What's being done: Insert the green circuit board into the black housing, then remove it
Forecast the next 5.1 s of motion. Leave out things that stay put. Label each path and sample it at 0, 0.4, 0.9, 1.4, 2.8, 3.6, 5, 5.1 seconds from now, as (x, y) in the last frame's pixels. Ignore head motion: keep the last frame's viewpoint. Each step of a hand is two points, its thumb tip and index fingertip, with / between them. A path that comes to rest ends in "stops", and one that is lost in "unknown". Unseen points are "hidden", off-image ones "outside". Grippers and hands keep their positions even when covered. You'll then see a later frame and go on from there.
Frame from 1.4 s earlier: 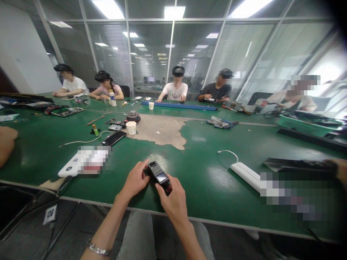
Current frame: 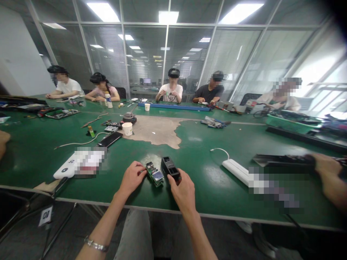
black housing: (171, 170) (158, 167) (154, 173) (155, 173) (167, 165) (154, 174) (170, 169) (170, 169)
left hand: (146, 170)/(148, 172) (146, 171)/(148, 173) (143, 172)/(146, 161) (145, 173)/(148, 163) (144, 174)/(147, 164) (143, 175)/(147, 161) (148, 172)/(148, 169) (147, 172)/(148, 169)
right hand: (172, 176)/(176, 170) (160, 174)/(164, 167) (157, 181)/(161, 172) (156, 181)/(160, 172) (169, 173)/(174, 167) (156, 182)/(162, 170) (172, 176)/(176, 170) (172, 175)/(175, 170)

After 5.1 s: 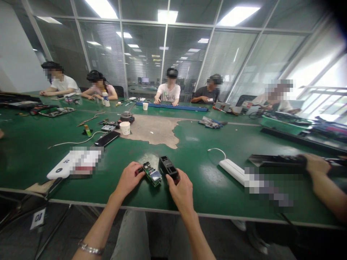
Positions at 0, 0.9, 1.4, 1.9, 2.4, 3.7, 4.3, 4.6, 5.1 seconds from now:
black housing: (169, 169) (152, 174) (152, 172) (168, 164) (169, 170) (151, 171) (153, 173) (153, 169) (170, 166)
left hand: (145, 172)/(146, 169) (141, 173)/(144, 162) (142, 174)/(145, 165) (144, 174)/(145, 165) (144, 173)/(146, 165) (145, 175)/(146, 164) (144, 172)/(145, 165) (143, 172)/(144, 168) (144, 171)/(145, 172)
right hand: (171, 175)/(173, 170) (155, 183)/(159, 173) (154, 180)/(157, 172) (170, 172)/(174, 166) (170, 177)/(177, 168) (155, 178)/(159, 169) (155, 181)/(160, 171) (157, 178)/(160, 170) (173, 173)/(177, 167)

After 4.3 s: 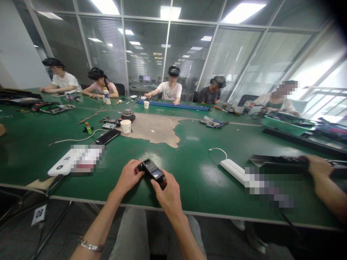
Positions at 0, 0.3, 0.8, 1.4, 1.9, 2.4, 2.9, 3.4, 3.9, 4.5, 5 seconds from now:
black housing: (153, 172) (153, 168) (171, 165) (171, 167) (158, 165) (152, 167) (152, 171) (152, 169) (172, 161) (170, 167) (159, 164)
left hand: (145, 171)/(145, 163) (144, 170)/(145, 167) (144, 169)/(145, 171) (144, 169)/(145, 171) (144, 169)/(145, 172) (140, 169)/(143, 164) (139, 170)/(145, 162) (142, 170)/(143, 156) (144, 169)/(145, 163) (145, 167)/(147, 165) (145, 168)/(147, 165)
right hand: (156, 180)/(161, 170) (157, 176)/(160, 168) (173, 172)/(178, 166) (173, 175)/(178, 168) (163, 174)/(166, 166) (156, 175)/(159, 166) (155, 181)/(161, 169) (156, 177)/(159, 169) (175, 169)/(179, 163) (172, 174)/(180, 166) (163, 172)/(167, 165)

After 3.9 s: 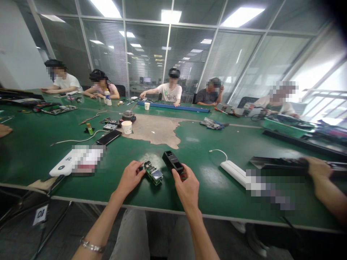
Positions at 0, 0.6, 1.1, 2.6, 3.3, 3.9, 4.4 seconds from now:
black housing: (173, 162) (171, 168) (160, 165) (163, 162) (173, 171) (172, 170) (164, 163)
left hand: (145, 170)/(146, 164) (146, 168)/(148, 166) (146, 169)/(148, 166) (144, 169)/(146, 163) (144, 172)/(146, 166) (143, 178)/(144, 167) (145, 180)/(147, 168)
right hand: (176, 170)/(180, 164) (173, 175)/(180, 167) (165, 173)/(168, 166) (166, 172)/(170, 165) (173, 178)/(183, 170) (174, 177)/(179, 171) (168, 172)/(171, 166)

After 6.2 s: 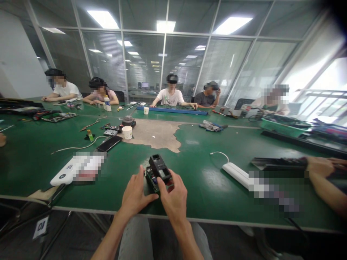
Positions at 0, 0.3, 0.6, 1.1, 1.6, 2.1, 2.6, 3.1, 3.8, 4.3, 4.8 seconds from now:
black housing: (160, 169) (172, 174) (173, 175) (175, 172) (162, 170) (159, 175) (159, 176) (173, 167) (175, 174) (172, 170) (164, 170)
green circuit board: (152, 180) (154, 179) (156, 177) (158, 176) (155, 180) (156, 179) (157, 178) (158, 177) (158, 177) (158, 177) (156, 179)
left hand: (155, 194)/(142, 165) (157, 193)/(144, 165) (158, 190)/(150, 167) (162, 189)/(152, 167) (160, 189)/(151, 168) (156, 188)/(145, 163) (155, 187)/(146, 164) (163, 191)/(148, 165) (163, 190)/(151, 168) stops
right hand: (162, 178)/(167, 170) (174, 179)/(177, 174) (174, 181)/(181, 173) (178, 178)/(180, 175) (165, 175)/(167, 171) (161, 181)/(165, 174) (159, 183)/(164, 175) (174, 175)/(179, 170) (174, 181)/(183, 173) (175, 177)/(178, 173) (167, 175)/(169, 171)

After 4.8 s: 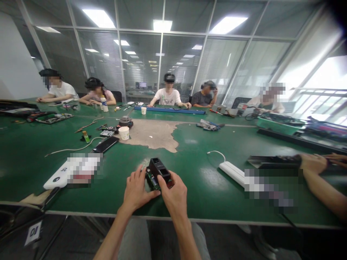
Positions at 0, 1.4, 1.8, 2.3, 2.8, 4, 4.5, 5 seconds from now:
black housing: (160, 170) (154, 176) (155, 170) (175, 175) (176, 175) (155, 177) (154, 179) (171, 170)
left hand: (158, 190)/(147, 169) (150, 189)/(143, 166) (154, 188)/(144, 167) (160, 191)/(147, 169) (160, 193)/(148, 170) (152, 190)/(144, 167) (150, 188)/(144, 166) (159, 193)/(146, 168)
right hand: (162, 176)/(165, 172) (154, 186)/(162, 174) (157, 178)/(162, 169) (176, 179)/(181, 174) (174, 182)/(181, 176) (155, 182)/(159, 176) (154, 186)/(159, 180) (172, 177)/(176, 171)

